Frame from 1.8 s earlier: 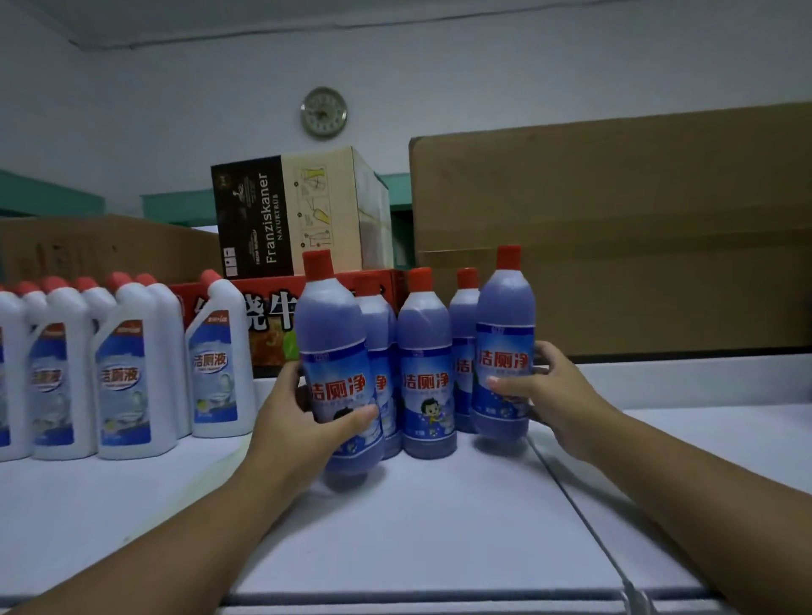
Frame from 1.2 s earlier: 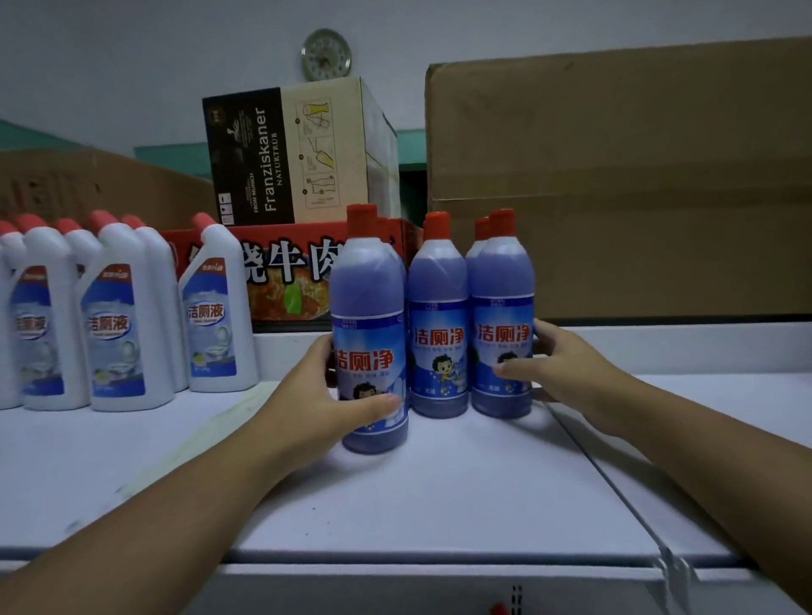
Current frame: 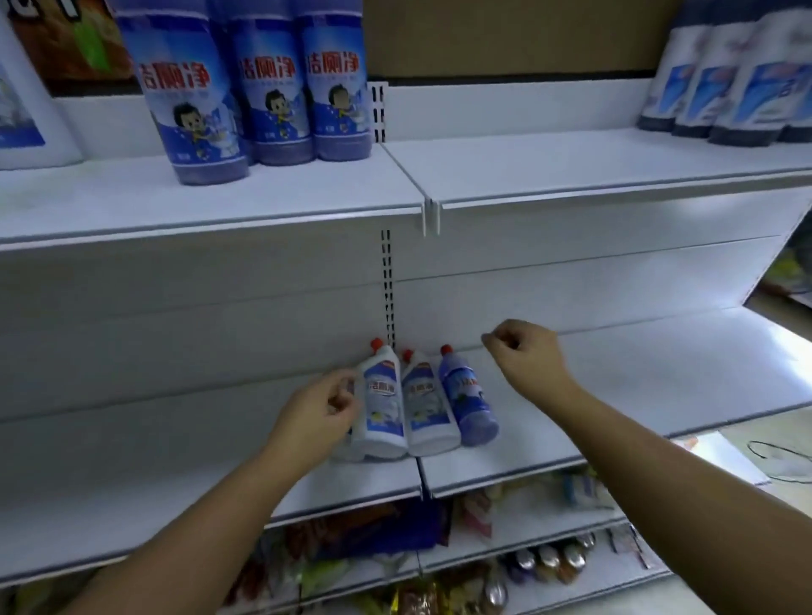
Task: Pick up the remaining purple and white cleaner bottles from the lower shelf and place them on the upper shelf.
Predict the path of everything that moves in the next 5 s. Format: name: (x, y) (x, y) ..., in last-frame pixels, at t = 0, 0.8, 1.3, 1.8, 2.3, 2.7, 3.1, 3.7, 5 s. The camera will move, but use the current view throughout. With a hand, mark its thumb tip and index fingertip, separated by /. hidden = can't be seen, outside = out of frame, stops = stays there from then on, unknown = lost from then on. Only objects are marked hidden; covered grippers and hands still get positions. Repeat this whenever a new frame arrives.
purple cleaner bottle with red cap: (467, 397) (467, 394) (482, 394) (480, 502) (366, 253) (300, 8) (272, 49) (271, 36) (271, 36)
white angled-neck toilet cleaner bottle: (381, 402) (390, 390) (412, 395) (326, 553) hidden outside outside outside outside
left hand: (356, 402)/(360, 383) (405, 416)/(369, 387) (427, 432)/(401, 403) (367, 594)/(327, 501) (69, 490)/(59, 321) outside (37, 91)/outside outside outside
right hand: (484, 334)/(489, 351) (456, 413)/(469, 416) (488, 394)/(484, 404) (468, 549)/(471, 483) (344, 421)/(391, 258) (266, 73)/(303, 35) (251, 116)/(282, 83) outside outside

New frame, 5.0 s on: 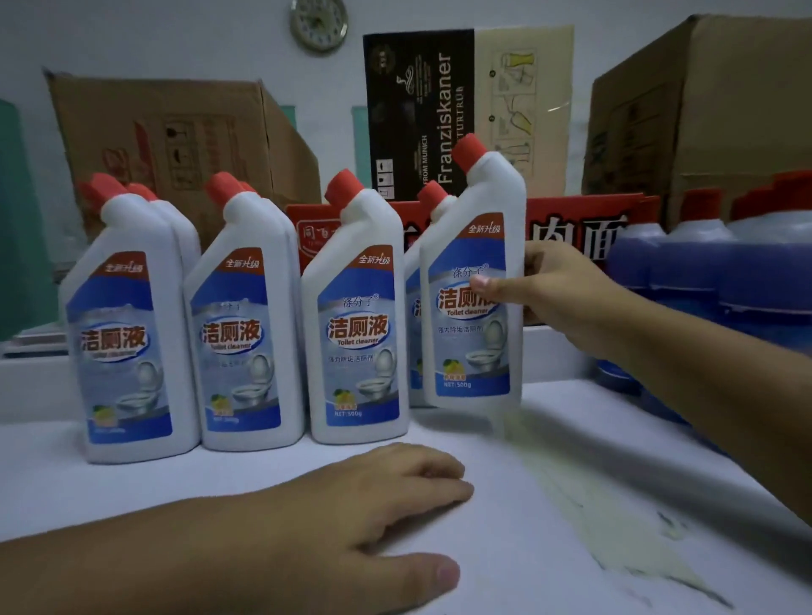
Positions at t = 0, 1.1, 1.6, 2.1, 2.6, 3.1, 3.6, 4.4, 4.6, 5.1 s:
white angled-neck toilet cleaner bottle: (473, 285) (451, 312) (458, 305) stops
white angled-neck toilet cleaner bottle: outside outside outside outside outside outside outside hidden outside (107, 361)
white angled-neck toilet cleaner bottle: outside outside outside outside outside outside outside outside (331, 336) (249, 349)
left hand: (475, 575)/(510, 475) (442, 599)/(497, 483) (431, 612)/(475, 527) outside outside outside outside unknown
right hand: (467, 276)/(471, 253) (464, 388)/(457, 355) (526, 395)/(527, 359) outside outside outside outside unknown

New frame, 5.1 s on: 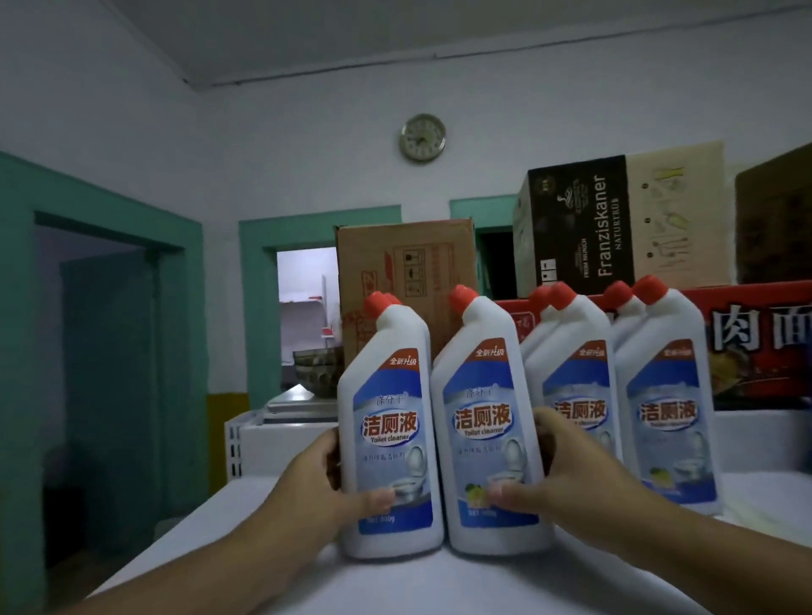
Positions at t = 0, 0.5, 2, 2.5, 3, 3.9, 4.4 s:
white angled-neck toilet cleaner bottle: (667, 403) (667, 403) (667, 403) (662, 401) (663, 401) (650, 402) (646, 397)
left hand: (403, 495)/(378, 431) (420, 481)/(365, 397) unknown
right hand: (476, 490)/(490, 429) (474, 495)/(489, 440) (545, 424)/(536, 413) (660, 452)/(634, 388) (667, 452)/(662, 396) (671, 452)/(659, 408) outside

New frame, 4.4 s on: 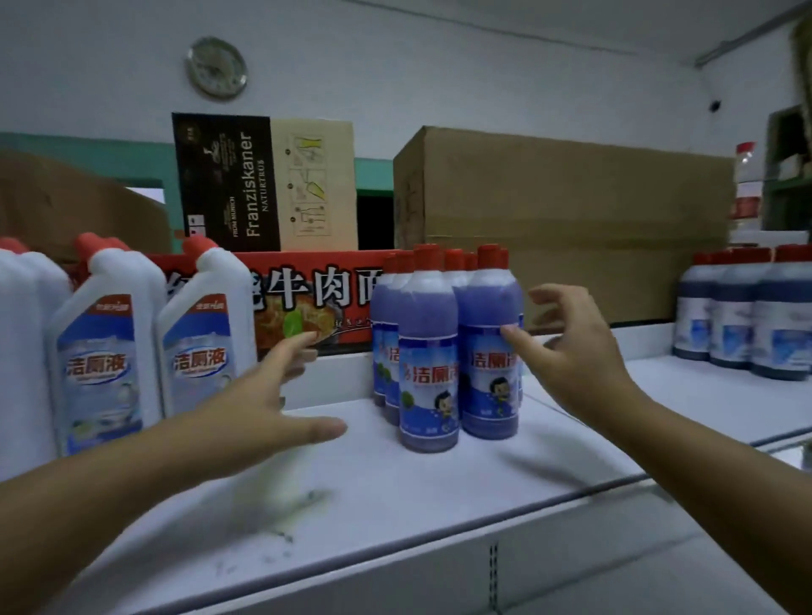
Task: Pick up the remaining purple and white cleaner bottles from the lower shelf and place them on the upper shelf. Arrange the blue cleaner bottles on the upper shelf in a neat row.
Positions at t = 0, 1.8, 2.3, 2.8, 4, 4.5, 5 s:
purple cleaner bottle with red cap: (428, 351) hidden (404, 358) (404, 358) hidden hidden hidden
right hand: (504, 321)/(522, 292) (511, 312)/(478, 333) (540, 293)/(527, 298) outside/(793, 534) unknown

